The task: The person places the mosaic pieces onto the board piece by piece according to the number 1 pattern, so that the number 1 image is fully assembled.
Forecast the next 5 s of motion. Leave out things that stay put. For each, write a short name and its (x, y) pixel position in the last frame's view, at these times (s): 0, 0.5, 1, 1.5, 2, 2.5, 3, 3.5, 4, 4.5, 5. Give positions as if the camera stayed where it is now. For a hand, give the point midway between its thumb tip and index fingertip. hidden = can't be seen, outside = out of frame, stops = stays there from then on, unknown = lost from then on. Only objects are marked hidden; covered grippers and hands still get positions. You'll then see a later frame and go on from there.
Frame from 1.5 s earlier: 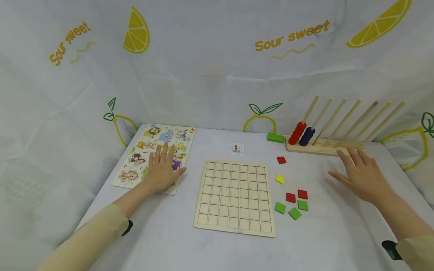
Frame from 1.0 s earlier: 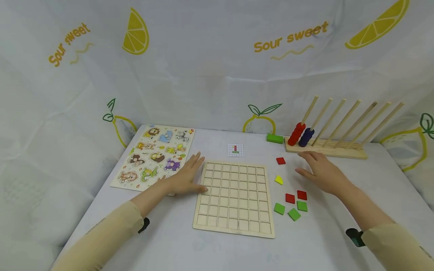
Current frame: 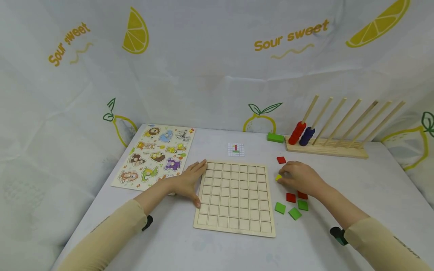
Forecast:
yellow triangular tile: (279, 178) (279, 178) (275, 176) (261, 164) (239, 163) (227, 169) (225, 174) stops
right hand: (285, 179) (284, 179) (281, 178) (266, 165) (245, 164) (232, 167) (228, 171) (230, 174) stops

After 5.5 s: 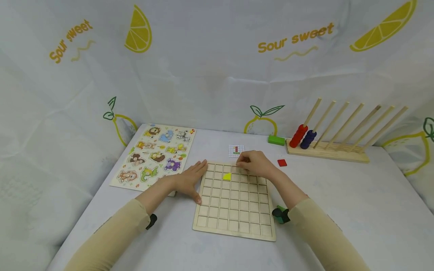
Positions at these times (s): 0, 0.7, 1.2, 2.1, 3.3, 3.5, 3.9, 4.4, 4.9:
red square tile: (282, 163) (282, 163) (282, 163) (282, 162) (283, 163) (282, 162) (274, 160) (263, 161) (249, 164)
right hand: (242, 166) (282, 156) (291, 160) (288, 163) (290, 164) (289, 162) (281, 160) (268, 161) (255, 163)

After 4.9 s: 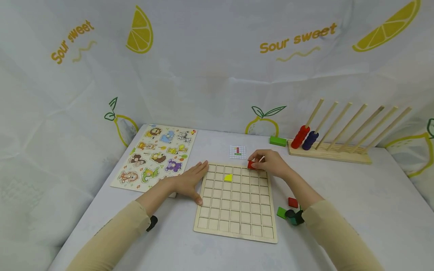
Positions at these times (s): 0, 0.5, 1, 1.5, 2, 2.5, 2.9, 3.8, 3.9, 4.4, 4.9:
red square tile: (251, 165) (241, 167) (238, 175) stops
right hand: (256, 164) (246, 166) (242, 173) (242, 176) (242, 177) (242, 178) (242, 178) (257, 170) (263, 171) (283, 180) (291, 196)

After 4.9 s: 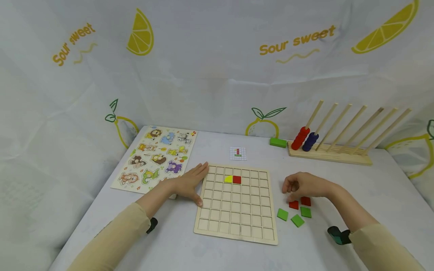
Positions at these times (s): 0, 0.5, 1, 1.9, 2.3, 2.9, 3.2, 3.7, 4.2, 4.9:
red square tile: (294, 204) (294, 204) (291, 203) (287, 193) (279, 186) (259, 180) (251, 178) (236, 175) (236, 185) (236, 188)
right hand: (292, 198) (299, 204) (297, 206) (292, 196) (284, 186) (264, 180) (257, 177) (241, 175) (240, 184) (241, 187)

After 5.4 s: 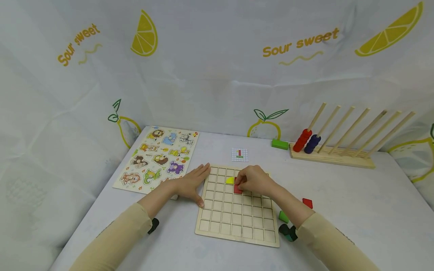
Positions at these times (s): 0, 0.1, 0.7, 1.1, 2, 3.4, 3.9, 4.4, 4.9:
right hand: (242, 188) (243, 188) (248, 183) (260, 180) (298, 184) (312, 206) (311, 204) stops

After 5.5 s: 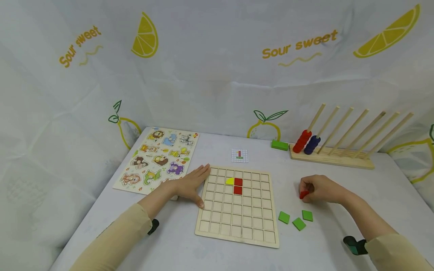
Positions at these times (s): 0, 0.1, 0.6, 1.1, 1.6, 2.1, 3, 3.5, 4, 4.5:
red square tile: (304, 194) (303, 193) (293, 187) (282, 183) (268, 181) (253, 182) (239, 187) (237, 195) (238, 198) (237, 199)
right hand: (308, 200) (306, 199) (297, 189) (286, 183) (272, 182) (258, 180) (244, 188) (242, 194) (243, 197) (242, 199)

